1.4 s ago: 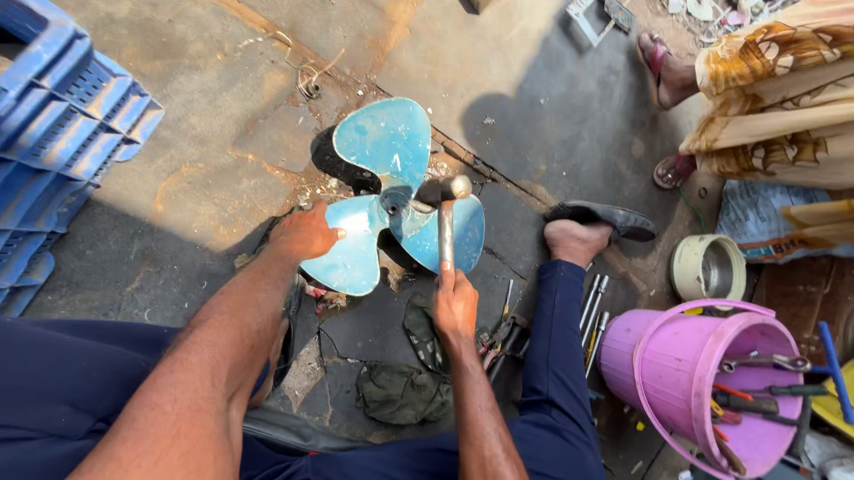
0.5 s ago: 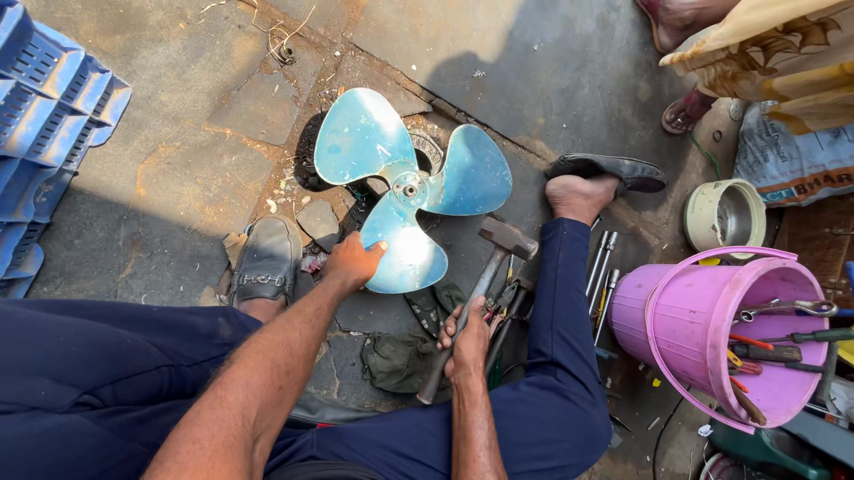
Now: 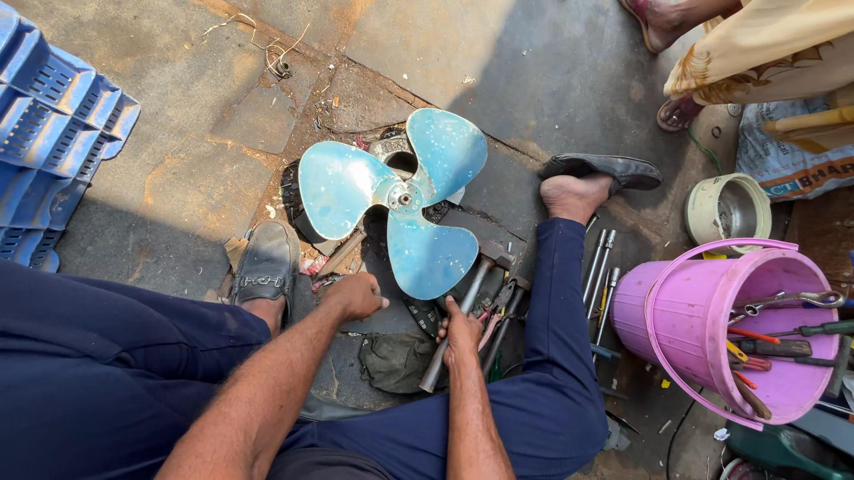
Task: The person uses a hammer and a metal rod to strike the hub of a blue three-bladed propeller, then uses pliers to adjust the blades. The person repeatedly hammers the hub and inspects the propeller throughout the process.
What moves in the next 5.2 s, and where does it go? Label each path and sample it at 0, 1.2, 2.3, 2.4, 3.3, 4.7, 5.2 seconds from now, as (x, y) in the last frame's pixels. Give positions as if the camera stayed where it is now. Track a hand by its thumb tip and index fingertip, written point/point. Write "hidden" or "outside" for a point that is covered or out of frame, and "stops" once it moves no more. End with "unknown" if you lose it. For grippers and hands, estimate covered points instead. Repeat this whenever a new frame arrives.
hammer with metal handle: (463, 309) (450, 298) (452, 307) (448, 307) (451, 304) (471, 231) (435, 223)
short metal rod (punch): (343, 252) (348, 233) (359, 279) (366, 249) (381, 154) (410, 172) (402, 164)
left hand: (386, 301)/(374, 298) (327, 257)/(327, 248) (358, 303)/(363, 295) (377, 262)/(378, 257) (393, 166)/(376, 161) (406, 180)/(403, 161) (406, 178)/(402, 161)
right hand: (448, 299)/(451, 310) (436, 291)/(435, 300) (436, 293)/(434, 305) (436, 295)/(434, 307) (436, 298)/(434, 308) (465, 239)/(460, 254) (428, 231)/(434, 251)

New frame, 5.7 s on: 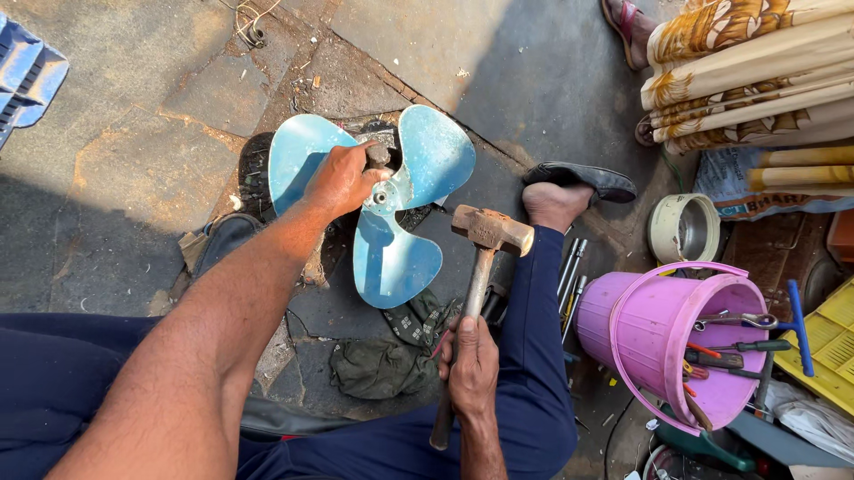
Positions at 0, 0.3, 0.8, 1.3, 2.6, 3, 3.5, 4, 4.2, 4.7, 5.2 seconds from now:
blue three-bladed propeller: (382, 196) (382, 196) (382, 196) (382, 196) (382, 196) (382, 196) (382, 196) (382, 196) (382, 196) (374, 192) (375, 172)
hammer with metal handle: (474, 304) (480, 291) (470, 303) (455, 312) (453, 270) (676, 348) (460, 325) (448, 342) (450, 339) (442, 336) (442, 332)
short metal rod (punch): (379, 160) (378, 159) (368, 157) (386, 157) (401, 178) (411, 185) (368, 157) (330, 331) (353, 327) (347, 337) (347, 337)
left hand: (386, 174)/(375, 144) (388, 180)/(372, 162) (379, 166)/(361, 168) (395, 174)/(382, 153) (399, 190)/(404, 174) (405, 198)/(408, 178) (379, 162)/(370, 159) (342, 325)/(321, 324) (364, 306)/(349, 300) (347, 174)/(318, 146) (342, 161)/(310, 142)
right hand: (470, 317)/(448, 329) (476, 310)/(454, 320) (469, 316)/(446, 328) (458, 321)/(437, 334) (454, 286)/(446, 299) (583, 330)/(555, 312) (473, 315)/(447, 328) (462, 321)/(446, 335) (454, 315)/(445, 331) (443, 314)/(439, 328) (441, 310)/(438, 326)

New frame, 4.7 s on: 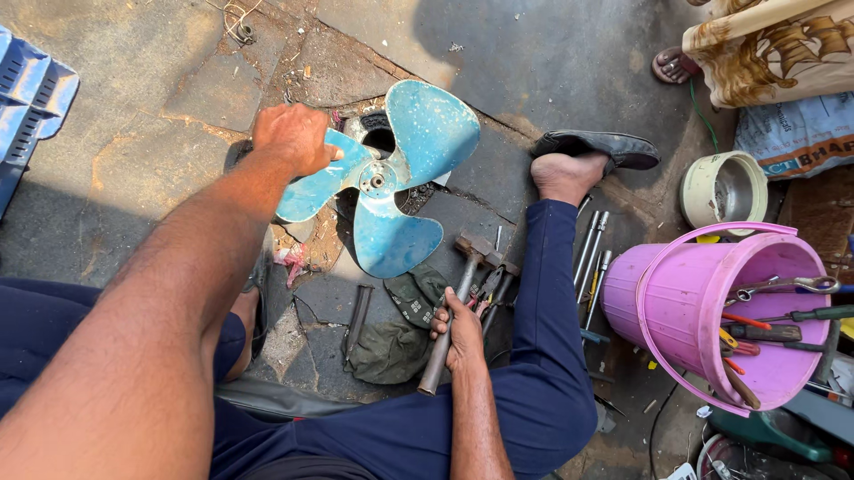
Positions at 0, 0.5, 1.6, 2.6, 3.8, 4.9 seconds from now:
blue three-bladed propeller: (376, 179) (376, 160) (385, 162) (387, 151) (389, 153) (487, 189)
hammer with metal handle: (452, 311) (451, 306) (415, 207) (395, 206) (403, 268) (426, 343)
left hand: (342, 159)/(316, 138) (339, 149)/(310, 135) (339, 157)/(315, 149) (344, 177)/(316, 160) (341, 175)/(315, 151) (427, 196)/(426, 179)
right hand: (451, 289)/(449, 303) (449, 287)/(448, 302) (429, 206)/(435, 232) (426, 223)/(432, 237) (415, 278)/(421, 299) (546, 293)/(491, 275)

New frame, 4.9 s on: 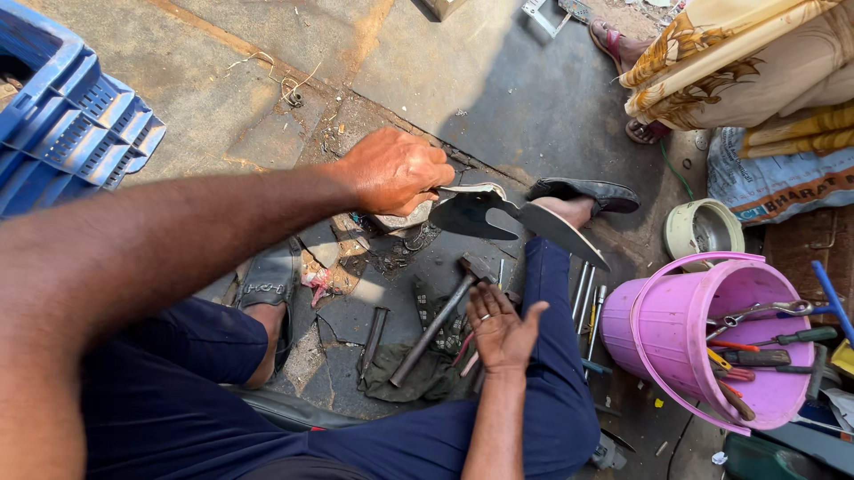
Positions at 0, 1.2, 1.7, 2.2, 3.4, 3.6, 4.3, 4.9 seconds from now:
blue three-bladed propeller: (478, 203) (480, 263) (468, 273) (439, 259) (437, 274) (442, 273) (438, 282) (454, 275)
left hand: (429, 199)/(428, 185) (361, 297)/(433, 236) (362, 330)/(412, 256) (365, 303)/(385, 257) (374, 261)/(379, 246) (388, 264)/(395, 251) (393, 277)/(399, 252) (396, 269)/(400, 248)
right hand: (537, 304)/(488, 292) (469, 322)/(494, 304) (459, 327)/(489, 294) (467, 308)/(473, 279) (516, 307)/(526, 314) (526, 308)/(537, 317) (557, 294)/(564, 301) (560, 316)/(570, 327)

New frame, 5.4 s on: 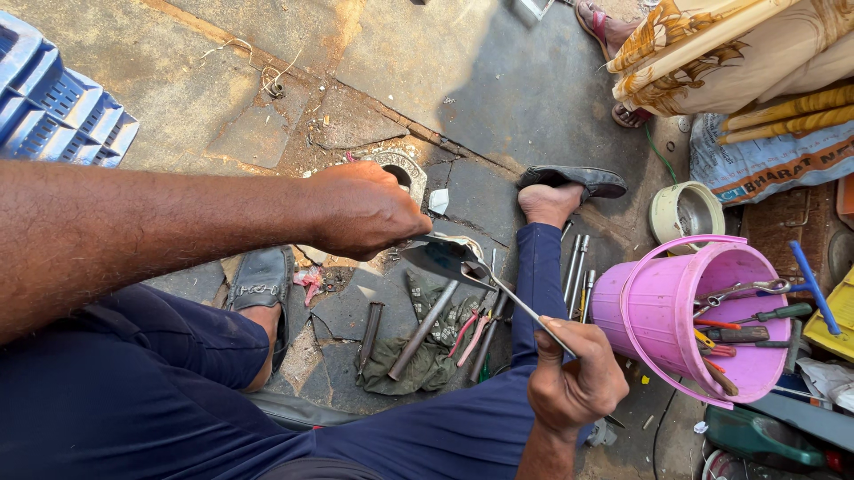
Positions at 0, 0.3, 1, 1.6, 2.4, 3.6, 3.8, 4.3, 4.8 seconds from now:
blue three-bladed propeller: (464, 256) (472, 245) (471, 221) (469, 223) (470, 217) (469, 223) (469, 223) (459, 221) (442, 225)
left hand: (389, 241)/(402, 232) (392, 248)/(410, 236) (380, 289)/(415, 214) (379, 288)/(414, 200) (393, 285)/(412, 209) (397, 291)/(431, 217) (395, 289)/(430, 221) (395, 252)/(390, 241) (395, 209)/(381, 185)
right hand: (541, 321)/(551, 323) (531, 353)/(536, 354) (501, 361)/(512, 366) (486, 357)/(495, 350) (475, 339)/(500, 321) (511, 339)/(510, 329) (533, 339)/(526, 328) (516, 297)/(523, 284) (509, 262)/(515, 265)

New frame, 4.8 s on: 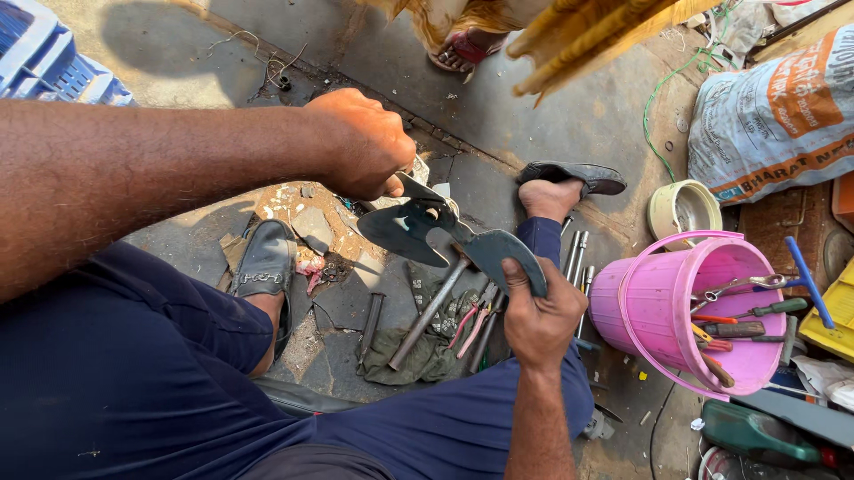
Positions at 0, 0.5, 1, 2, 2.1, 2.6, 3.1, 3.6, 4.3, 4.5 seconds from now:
blue three-bladed propeller: (440, 217) (423, 231) (402, 243) (382, 196) (377, 199) (377, 197) (376, 193) (374, 191) (375, 191) (371, 179)
left hand: (394, 200)/(380, 176) (378, 219)/(387, 192) (369, 226)/(373, 203) (370, 209)/(324, 150) (372, 208)/(332, 148) (370, 208)/(346, 145) (389, 209)/(364, 149) (387, 214)/(369, 150) (387, 216)/(363, 159) (384, 212)/(363, 151)
right hand: (507, 255)/(512, 258) (506, 259)/(508, 269) (486, 249)/(487, 250) (426, 254)/(426, 251) (411, 261)/(411, 258) (430, 152)/(463, 138) (415, 151)/(437, 137) (420, 149)/(434, 138) (425, 156)/(435, 149) (425, 140)/(433, 133)

